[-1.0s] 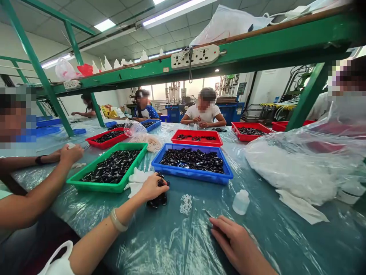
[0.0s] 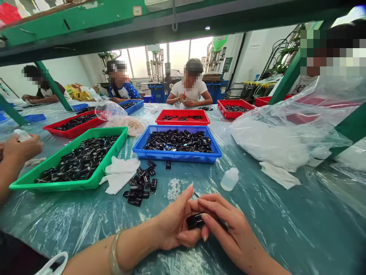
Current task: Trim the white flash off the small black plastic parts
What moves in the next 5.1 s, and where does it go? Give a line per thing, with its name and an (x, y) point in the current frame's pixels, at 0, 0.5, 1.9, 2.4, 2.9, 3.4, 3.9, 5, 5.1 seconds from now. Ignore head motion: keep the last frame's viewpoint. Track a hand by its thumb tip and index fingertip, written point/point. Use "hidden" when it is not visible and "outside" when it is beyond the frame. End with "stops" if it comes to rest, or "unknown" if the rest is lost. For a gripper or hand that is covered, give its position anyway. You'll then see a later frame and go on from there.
small black plastic part: (195, 221) (200, 217) (208, 243) (195, 205) (199, 210) (186, 196) (189, 201) stops
metal tweezers: (216, 216) (219, 214) (219, 212) (211, 206) (207, 205) (204, 204) stops
left hand: (190, 182)/(212, 216) (189, 190)/(205, 188) (211, 227)/(224, 265) (198, 197)/(208, 207) (198, 198)/(213, 209) (192, 190)/(197, 201) (191, 191)/(199, 198) (193, 193)/(199, 194) (194, 194)/(199, 195)
right hand: (208, 211)/(197, 202) (206, 207)/(201, 213) (200, 223)/(202, 232) (201, 210)/(211, 231) unknown

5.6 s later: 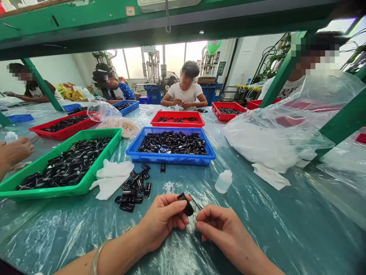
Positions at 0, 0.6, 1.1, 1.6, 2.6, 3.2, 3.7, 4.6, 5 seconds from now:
small black plastic part: (185, 205) (187, 205) (188, 206) (189, 206) (191, 206) (190, 205) (190, 207) (184, 205) (191, 221)
left hand: (189, 200)/(193, 200) (187, 200)/(194, 200) (189, 202)/(195, 201) (189, 202)/(194, 201) (192, 204)/(197, 203) (190, 202)/(195, 201) (190, 203)/(195, 202) (189, 202)/(190, 206) (203, 233)/(200, 227)
right hand: (196, 222)/(198, 229) (194, 219)/(194, 224) (196, 223)/(197, 224) (200, 214)/(198, 222) (202, 209)/(197, 210) (202, 215)/(202, 217) (202, 215)/(201, 217) (224, 191)/(234, 181) (216, 185)/(216, 177)

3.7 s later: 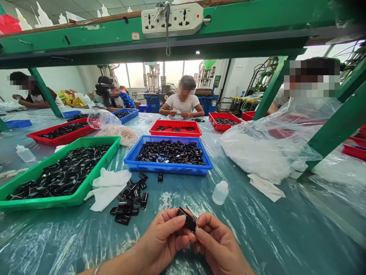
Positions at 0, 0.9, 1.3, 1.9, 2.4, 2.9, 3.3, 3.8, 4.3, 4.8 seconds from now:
small black plastic part: (187, 219) (180, 216) (188, 234) (191, 242) (193, 245) (194, 245) (193, 247) (193, 247) (196, 250) (194, 248)
small translucent squeeze bottle: (220, 192) (220, 192) (219, 194) (209, 217) (208, 224) (209, 225) (210, 227) (210, 228) (210, 226) (211, 230)
left hand: (187, 215)/(191, 214) (185, 213)/(187, 218) (199, 247)/(197, 241) (200, 257)/(201, 257) (201, 258)/(203, 260) (201, 260)/(203, 262) (200, 264)/(203, 262) (200, 263)/(202, 262) (204, 268)/(205, 268) (202, 263)/(204, 265)
right hand: (198, 228)/(198, 230) (220, 203)/(229, 192) (213, 197)/(213, 187) (224, 209)/(201, 202) (219, 215)/(199, 211) (220, 220)/(201, 214) (219, 224)/(201, 216) (221, 225)/(202, 221) (222, 226)/(201, 218) (218, 222)/(202, 220)

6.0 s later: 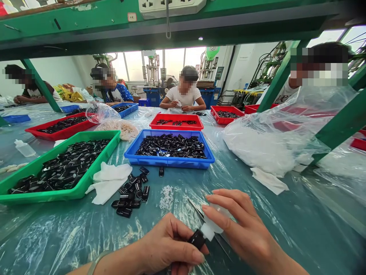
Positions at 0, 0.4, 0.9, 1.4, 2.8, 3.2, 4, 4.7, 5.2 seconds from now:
small black plastic part: (197, 241) (198, 242) (198, 240) (199, 244) (198, 242) (196, 236) (178, 205) (146, 171) (139, 166)
small translucent squeeze bottle: (214, 222) (213, 222) (213, 221) (213, 222) (212, 219) (215, 219) (219, 192) (218, 193) (214, 195)
left hand: (205, 256)/(207, 257) (207, 260)/(209, 260) (207, 258)/(206, 257) (208, 261)/(208, 259) (208, 258)/(206, 256) (208, 252)/(205, 251) (191, 215)/(189, 212) (158, 174)/(159, 172) (150, 169)/(153, 168)
right hand: (222, 214)/(205, 212) (220, 214)/(204, 210) (226, 220)/(204, 211) (223, 216)/(205, 210) (221, 212)/(204, 208) (224, 206)/(206, 208) (212, 194)/(212, 184) (212, 195)/(214, 183) (211, 198)/(213, 186)

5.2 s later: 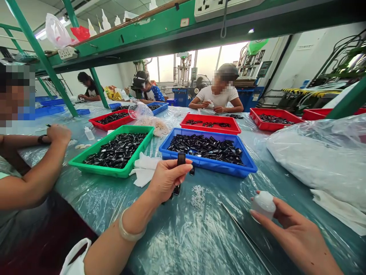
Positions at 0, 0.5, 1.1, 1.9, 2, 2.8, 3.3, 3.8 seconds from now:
small black plastic part: (181, 160) (187, 164) (207, 201) (223, 218) (226, 226) (186, 168) (184, 164) (182, 163)
left hand: (193, 164)/(193, 164) (197, 170)/(197, 170) (220, 210)/(222, 199) (237, 239)/(236, 225) (242, 253)/(238, 235) (190, 161)/(195, 168) (180, 156)/(190, 162) (180, 157)/(188, 161)

